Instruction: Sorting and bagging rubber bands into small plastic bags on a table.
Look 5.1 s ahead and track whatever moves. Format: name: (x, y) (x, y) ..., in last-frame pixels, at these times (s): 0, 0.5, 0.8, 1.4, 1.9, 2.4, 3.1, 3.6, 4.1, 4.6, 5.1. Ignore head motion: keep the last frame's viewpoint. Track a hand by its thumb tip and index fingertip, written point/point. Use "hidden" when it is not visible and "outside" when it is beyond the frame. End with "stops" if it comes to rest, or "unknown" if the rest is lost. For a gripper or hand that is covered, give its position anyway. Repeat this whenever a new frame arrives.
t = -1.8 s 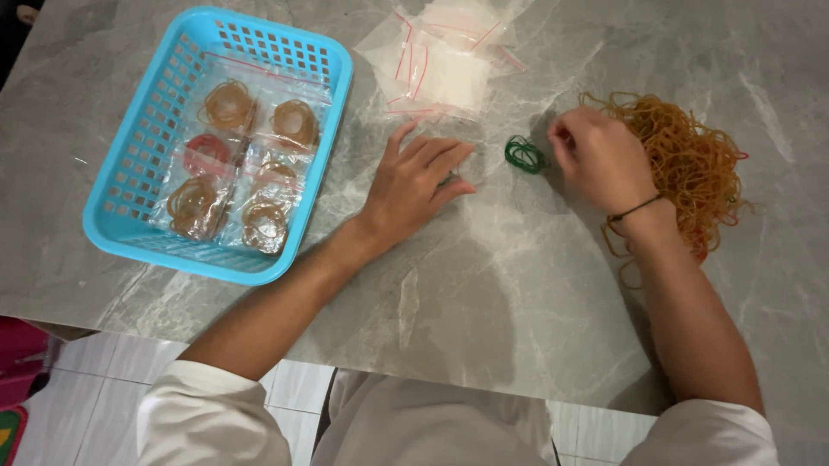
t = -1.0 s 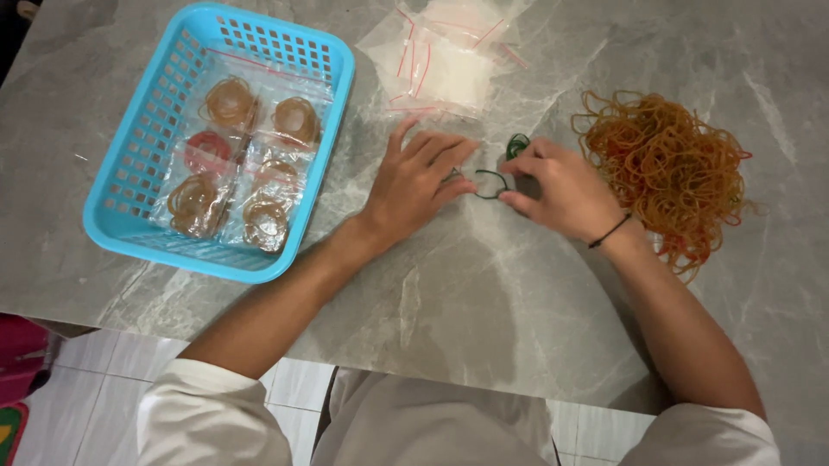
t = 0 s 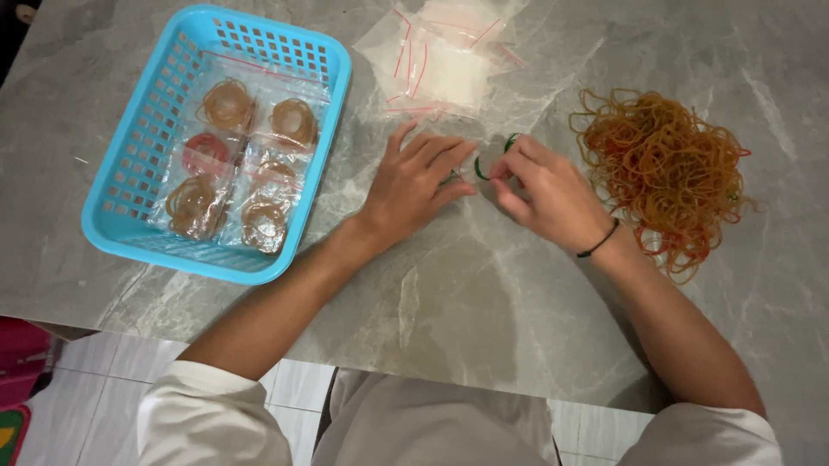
right hand: (495, 186)/(501, 181) (493, 182)/(500, 176) (488, 169)/(492, 167) (470, 178)/(466, 175) (480, 192)/(453, 177) (480, 195)/(455, 176) (548, 171)/(553, 163) (548, 153)/(559, 150) (490, 173)/(499, 174) (476, 176)/(475, 175) (505, 169)/(477, 154)

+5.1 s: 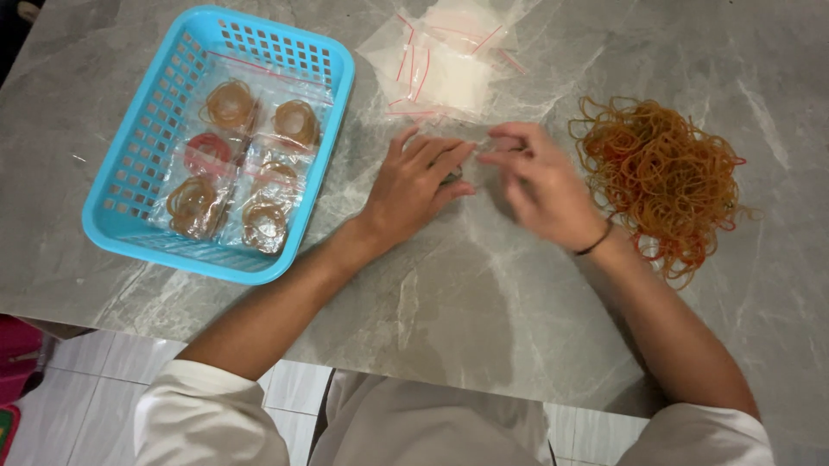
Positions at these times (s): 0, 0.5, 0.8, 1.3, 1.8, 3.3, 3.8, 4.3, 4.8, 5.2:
green rubber band: hidden hidden hidden (529, 134) (491, 177) (469, 176) hidden hidden hidden hidden
right hand: (506, 173)/(478, 158) (537, 156)/(538, 145) (531, 142)/(536, 138) (543, 133)/(547, 132) (507, 171)/(507, 165) (478, 180)/(481, 176) (473, 181)/(478, 169) (480, 190)/(461, 173) (483, 183)/(470, 162) (490, 183)/(470, 161)

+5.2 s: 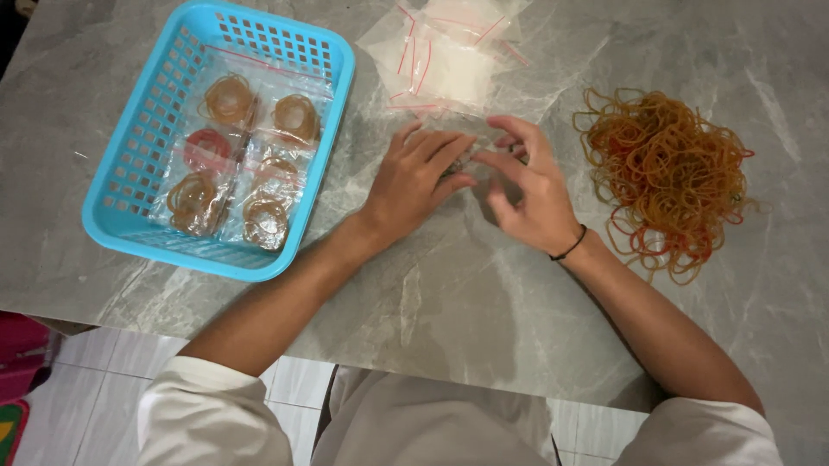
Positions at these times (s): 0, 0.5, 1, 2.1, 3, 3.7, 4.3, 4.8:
green rubber band: hidden hidden hidden (494, 182) (499, 158) (478, 163) hidden hidden
right hand: (492, 178)/(472, 155) (501, 170)/(482, 158) (544, 159)/(546, 151) (509, 195)/(511, 176) (518, 168)/(528, 160) (494, 169)/(500, 165) (488, 165)/(482, 159) (544, 143)/(531, 134)

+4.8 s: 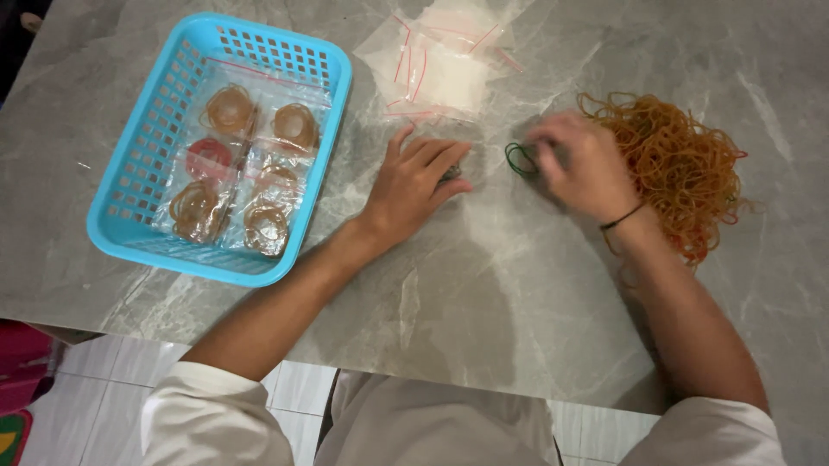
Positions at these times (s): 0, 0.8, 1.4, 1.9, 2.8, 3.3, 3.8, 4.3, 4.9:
green rubber band: hidden (514, 161) (479, 195) (478, 196) (478, 196) (479, 193) (471, 197) (487, 174) hidden
green rubber band: hidden hidden (499, 163) (512, 160) (512, 151) stops
right hand: (538, 147)/(525, 139) (526, 163)/(527, 155) (496, 179)/(494, 174) (524, 173)/(529, 166) (525, 152)/(528, 129) (487, 202)/(490, 192) (486, 198)/(499, 192) (503, 180)/(512, 175) (476, 172)/(472, 173)

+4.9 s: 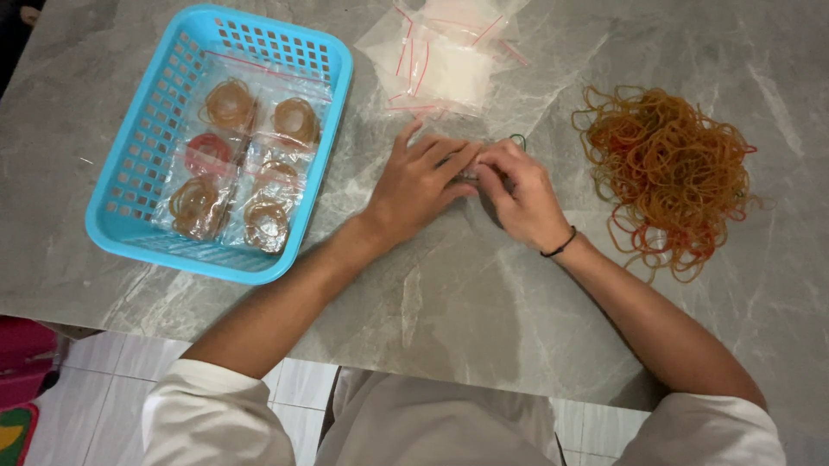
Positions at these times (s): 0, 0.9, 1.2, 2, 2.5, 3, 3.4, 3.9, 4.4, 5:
green rubber band: (517, 142) (517, 142) (511, 148) (508, 155) (502, 155) (493, 162) (476, 166) hidden hidden hidden
right hand: (479, 166)/(475, 168) (538, 149)/(540, 132) (505, 164)/(517, 147) (521, 149)/(514, 140) (513, 166)/(517, 156) (508, 166)/(517, 160) (487, 171)/(495, 167) (478, 168)/(481, 166) (482, 191)/(465, 181) (468, 208)/(454, 184)

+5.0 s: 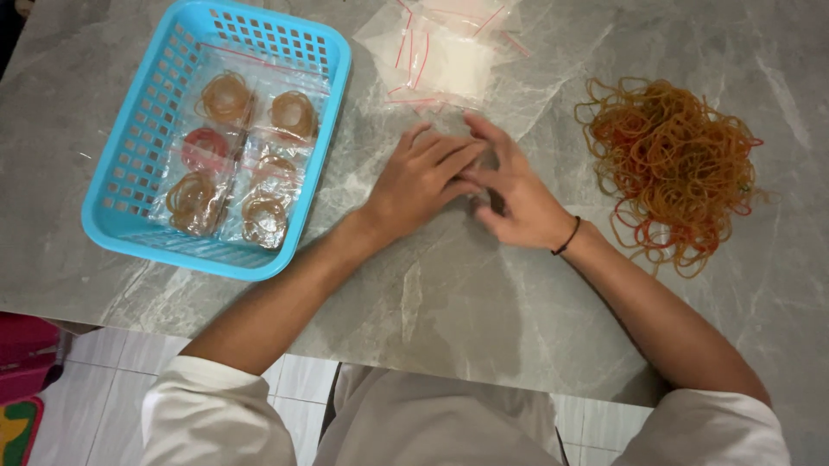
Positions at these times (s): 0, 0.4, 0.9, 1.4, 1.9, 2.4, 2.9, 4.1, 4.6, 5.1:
small clear zip bag: (462, 171) (463, 165) (459, 167) (472, 159) (481, 175) (466, 182) (468, 179) (486, 170) (494, 164) (487, 163)
left hand: (483, 190)/(485, 145) (481, 183)/(480, 136) (483, 183)/(476, 133) (467, 156)/(466, 139) (483, 176)/(474, 146) (477, 147)/(484, 143) (488, 138)/(496, 135) (486, 140)/(491, 138) (489, 148)/(489, 136) (478, 139)/(476, 129)
right hand: (469, 204)/(455, 179) (481, 192)/(469, 169) (467, 183)/(468, 174) (498, 151)/(492, 143) (499, 159)/(491, 147) (498, 186)/(485, 170) (489, 187)/(480, 175) (517, 159)/(507, 155) (521, 143)/(512, 116) (490, 167)/(496, 162)

